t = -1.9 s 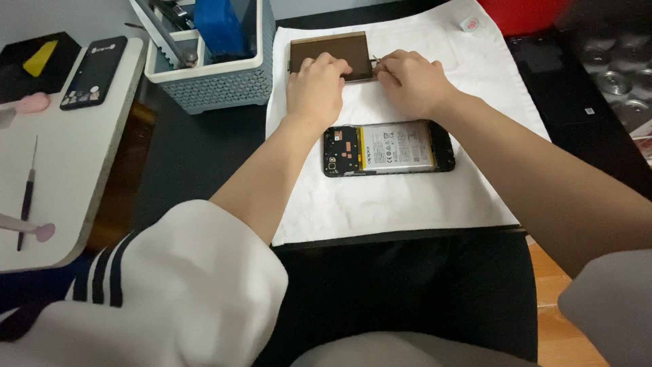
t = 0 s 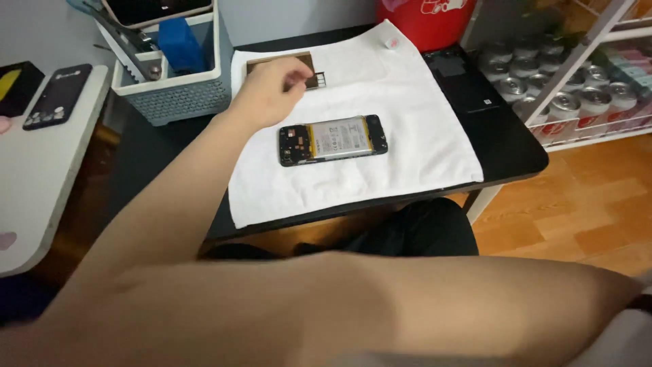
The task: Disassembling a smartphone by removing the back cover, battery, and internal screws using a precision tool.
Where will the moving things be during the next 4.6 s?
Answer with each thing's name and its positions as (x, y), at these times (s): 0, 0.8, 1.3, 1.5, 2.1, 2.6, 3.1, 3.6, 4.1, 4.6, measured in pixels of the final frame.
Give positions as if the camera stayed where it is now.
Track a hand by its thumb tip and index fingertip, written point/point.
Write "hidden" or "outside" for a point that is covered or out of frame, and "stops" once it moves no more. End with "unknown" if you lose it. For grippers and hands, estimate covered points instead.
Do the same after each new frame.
opened black smartphone with exposed battery: (332, 140) (332, 140) (332, 140) (334, 139) (334, 139) (323, 128) (312, 135) stops
small rose-gold precision screwdriver: hidden (320, 102) (364, 81) (360, 90) (369, 95) (358, 87) (318, 98) (294, 103) (290, 107) (272, 104)
left hand: (300, 84)/(311, 77) (460, 165)/(475, 109) (371, 139)/(376, 108) (323, 169)/(311, 112) (323, 172)/(312, 121) (311, 159)/(297, 110) (264, 124)/(275, 113) (264, 123)/(277, 122) (255, 125)/(273, 120) (257, 127)/(270, 123)
right hand: (182, 336)/(130, 343) (315, 110)/(319, 110) (348, 83)/(354, 94) (356, 85)/(360, 99) (368, 87)/(369, 103) (354, 80)/(355, 96) (311, 93)/(323, 103) (287, 99)/(303, 109) (283, 104)/(299, 112) (268, 102)/(282, 108)

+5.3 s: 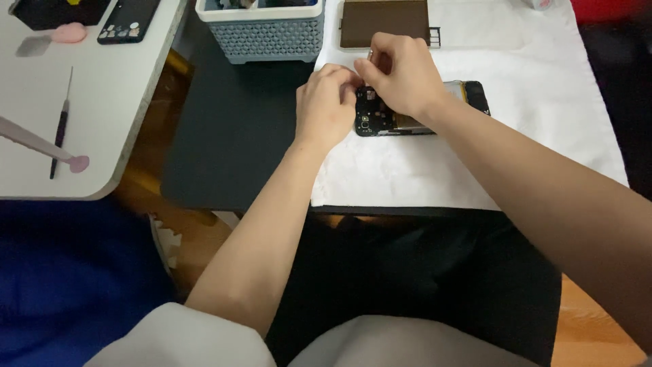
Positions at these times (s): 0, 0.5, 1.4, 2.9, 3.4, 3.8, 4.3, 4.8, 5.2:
left hand: (346, 88)/(361, 87) (347, 88)/(361, 85) (347, 86)/(361, 87) (362, 84)/(359, 86) stops
right hand: (360, 62)/(380, 74) (362, 61)/(381, 75) (363, 59)/(379, 76) (363, 68)/(365, 74) (358, 65)/(377, 69) (359, 70)/(371, 70) (352, 70)/(373, 67) (357, 79)/(364, 79) (354, 73)/(370, 72)

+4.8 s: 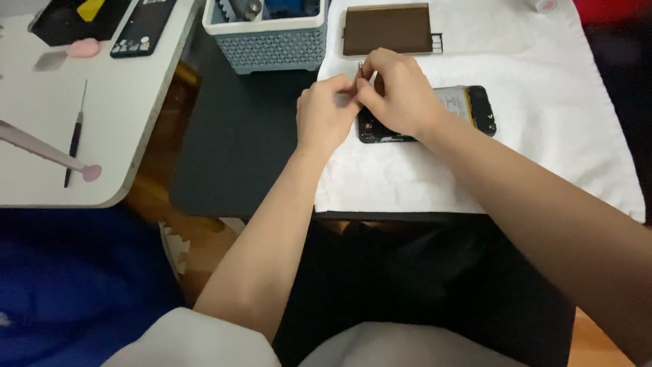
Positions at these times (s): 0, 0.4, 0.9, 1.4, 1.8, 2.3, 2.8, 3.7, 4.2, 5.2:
small rose-gold precision screwdriver: (361, 77) (361, 76) (358, 74) (361, 73) (362, 74) (363, 71) (363, 76) (363, 77) (379, 71) (380, 73)
right hand: (360, 85)/(368, 85) (357, 79)/(373, 78) (366, 76)/(366, 81) (364, 76)/(371, 77) (351, 78)/(366, 72) (357, 74)/(372, 75) (372, 77)/(364, 82) (366, 69)/(369, 74) (380, 57)/(380, 70) (379, 58)/(380, 69)

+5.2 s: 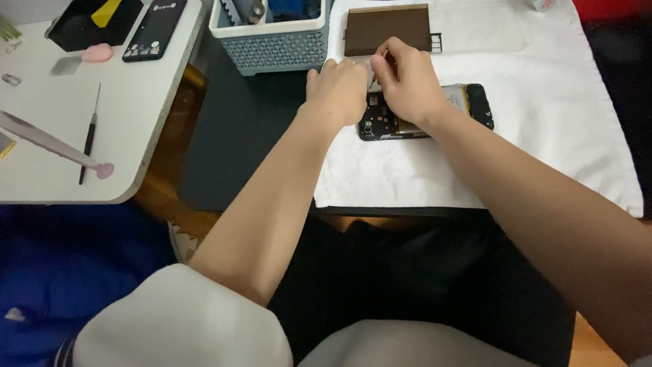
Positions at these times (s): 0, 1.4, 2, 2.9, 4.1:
left hand: (350, 94)/(359, 95) (349, 94)/(359, 91) (359, 90)/(356, 97) (358, 87)/(365, 72) (355, 103)/(361, 104)

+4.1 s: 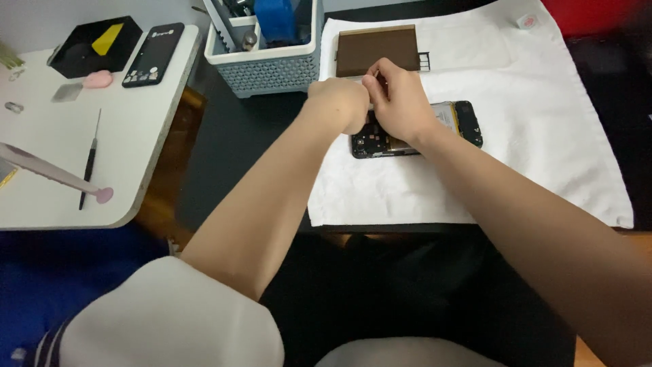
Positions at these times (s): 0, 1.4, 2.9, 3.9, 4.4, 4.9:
small rose-gold precision screwdriver: (373, 86) (377, 81) (370, 100) (361, 103) stops
left hand: (348, 121)/(354, 121) (339, 69)/(343, 63) (339, 116)/(354, 110) (354, 115)/(353, 114) (349, 120)/(350, 110) (359, 117)/(361, 118)
right hand: (367, 77)/(369, 87) (376, 68)/(376, 80) (358, 96)/(381, 109) (352, 102)/(372, 110) (357, 105)/(350, 108) (359, 109)/(355, 110)

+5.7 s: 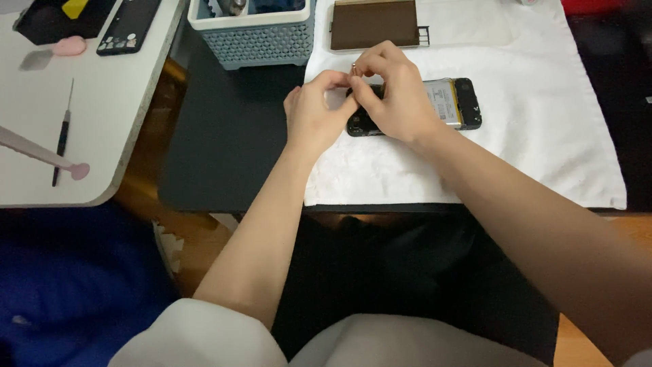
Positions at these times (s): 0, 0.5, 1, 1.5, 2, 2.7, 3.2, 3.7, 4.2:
small rose-gold precision screwdriver: (354, 75) (354, 79) (357, 76) (358, 80) (358, 79) (365, 72) (377, 65) (380, 65) (386, 60)
left hand: (359, 89)/(355, 86) (355, 96)/(355, 95) (354, 100)/(352, 98) (356, 101)/(353, 93) (353, 100)/(357, 102) (353, 101)/(356, 101) (343, 95)/(353, 99) (335, 97)/(349, 103) (341, 37)/(351, 7)
right hand: (356, 80)/(356, 84) (342, 86)/(352, 70) (358, 81)/(360, 87) (349, 76)/(350, 98) (358, 79)/(350, 76) (365, 75)/(358, 70) (376, 67)/(366, 61) (379, 67)/(370, 61) (387, 62)/(378, 52)

